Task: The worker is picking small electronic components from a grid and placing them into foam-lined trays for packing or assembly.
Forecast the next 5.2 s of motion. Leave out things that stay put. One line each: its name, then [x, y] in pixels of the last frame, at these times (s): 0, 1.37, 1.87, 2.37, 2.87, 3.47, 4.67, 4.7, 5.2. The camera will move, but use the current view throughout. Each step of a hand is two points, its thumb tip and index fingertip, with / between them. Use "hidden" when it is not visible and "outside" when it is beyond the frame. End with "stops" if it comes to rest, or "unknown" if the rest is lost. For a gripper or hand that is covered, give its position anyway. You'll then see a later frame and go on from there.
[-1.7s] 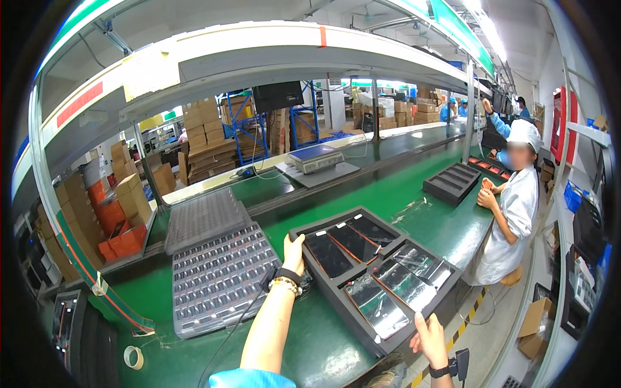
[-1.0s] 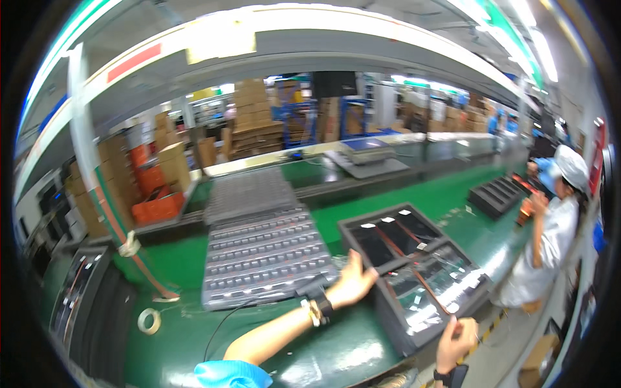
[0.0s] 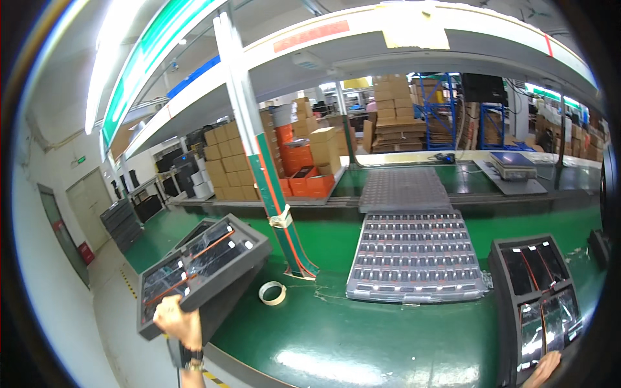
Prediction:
black foam tray of phones: [201, 270] [366, 352] stops
bunch of orange-edged phones: [161, 303] [320, 380] [324, 354] [327, 358] [323, 369] [331, 337] [332, 333] [332, 334] [335, 328]
left hand: [188, 301]/[180, 299] outside/[320, 363] [324, 368]/[332, 343] [329, 369]/[338, 333] [329, 383]/[334, 353] [324, 353]/[326, 328] [327, 346]/[337, 320] [327, 347]/[336, 321] [330, 350]/[331, 335]
right hand: [546, 354]/[547, 354] [477, 367]/[471, 365] [461, 374]/[459, 371] [465, 372]/[463, 368] stops

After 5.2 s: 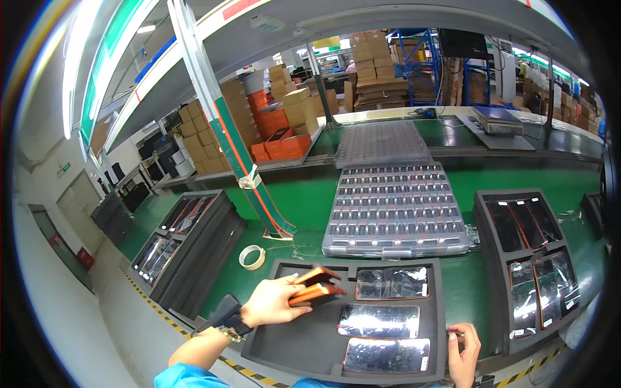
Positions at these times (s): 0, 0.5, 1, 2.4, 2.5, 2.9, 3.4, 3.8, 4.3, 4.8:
bunch of orange-edged phones: [309, 287] [326, 323] [297, 303] [313, 289] [313, 288] [314, 290] [315, 290] [315, 289] [305, 291] [308, 290]
small black SIM card trays: hidden hidden hidden hidden hidden [412, 197] [396, 193] [400, 193] [326, 234] [298, 290]
left hand: [309, 312]/[308, 295] [326, 322]/[352, 303] [277, 293]/[287, 279] [299, 307]/[305, 294] [299, 306]/[305, 293] [299, 309]/[307, 294] [300, 307]/[308, 294] [300, 306]/[307, 294] [299, 301]/[305, 272] [303, 305]/[307, 291]
right hand: [454, 335]/[452, 330] [364, 298]/[326, 284] [326, 296]/[319, 283] [418, 185]/[427, 184] [415, 186]/[423, 187] [410, 191]/[418, 186] [392, 191]/[401, 187] [398, 190]/[406, 184] [314, 242]/[316, 242] [298, 299]/[295, 288]

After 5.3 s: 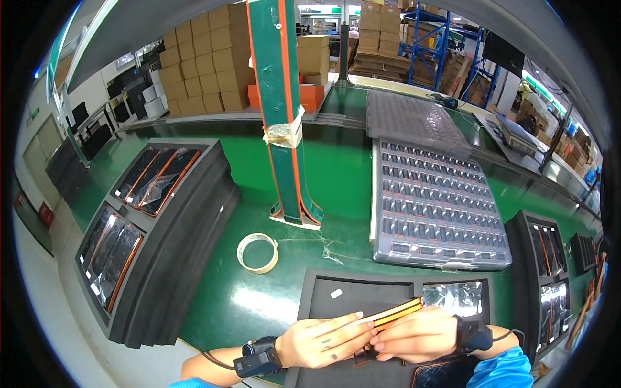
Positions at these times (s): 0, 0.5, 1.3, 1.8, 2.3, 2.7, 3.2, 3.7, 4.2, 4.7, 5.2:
bunch of orange-edged phones: [376, 322] [368, 331] [368, 326] [369, 326] [371, 324] [367, 327] [365, 328] [366, 329] [369, 324] stops
small black SIM card trays: [371, 335] [353, 332] [336, 309] [337, 310] [343, 306] [348, 304] [355, 300] [341, 306] [344, 308] stops
left hand: [357, 344]/[371, 332] [359, 356]/[373, 348] [326, 308]/[326, 314] [336, 313]/[330, 314] [345, 329]/[345, 325] [348, 325]/[343, 324] [339, 320]/[334, 323] [332, 310]/[328, 314] stops
right hand: [378, 355]/[374, 346] [360, 330]/[356, 320] [353, 341]/[346, 332] [340, 350]/[345, 337] [350, 333]/[353, 302] [359, 317]/[368, 314] [360, 313]/[362, 308] [357, 325]/[348, 312] [347, 342]/[343, 330] [346, 340]/[348, 333] [346, 352]/[344, 337]

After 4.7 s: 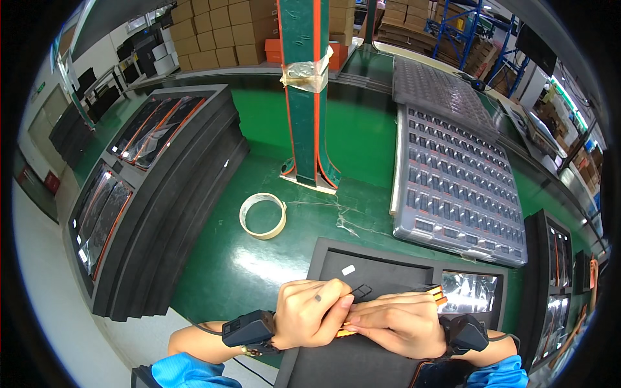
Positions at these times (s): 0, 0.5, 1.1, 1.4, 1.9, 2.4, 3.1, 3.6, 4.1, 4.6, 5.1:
bunch of orange-edged phones: [383, 313] [384, 313] [373, 315] [377, 314] [383, 313] [384, 313] [386, 315] [391, 320] [368, 276] [374, 278] [347, 309]
small black SIM card trays: [359, 292] [356, 294] [364, 296] [373, 290] hidden hidden hidden hidden hidden hidden hidden
left hand: [349, 293]/[341, 300] [346, 295]/[338, 300] [369, 332]/[362, 300] [368, 329]/[365, 298] [367, 329]/[366, 299] [362, 330]/[365, 302] [364, 330]/[372, 300] [371, 357]/[386, 285] [347, 300]/[369, 249] [350, 306]/[376, 250] [325, 335]/[349, 283]
right hand: [355, 328]/[358, 320] [352, 341]/[354, 325] [371, 303]/[367, 292] [382, 293]/[376, 267] [361, 329]/[363, 322] [359, 333]/[357, 327] [400, 326]/[395, 287] [423, 320]/[425, 317] [459, 279]/[476, 251] [493, 252]/[490, 249] [491, 253]/[488, 251]

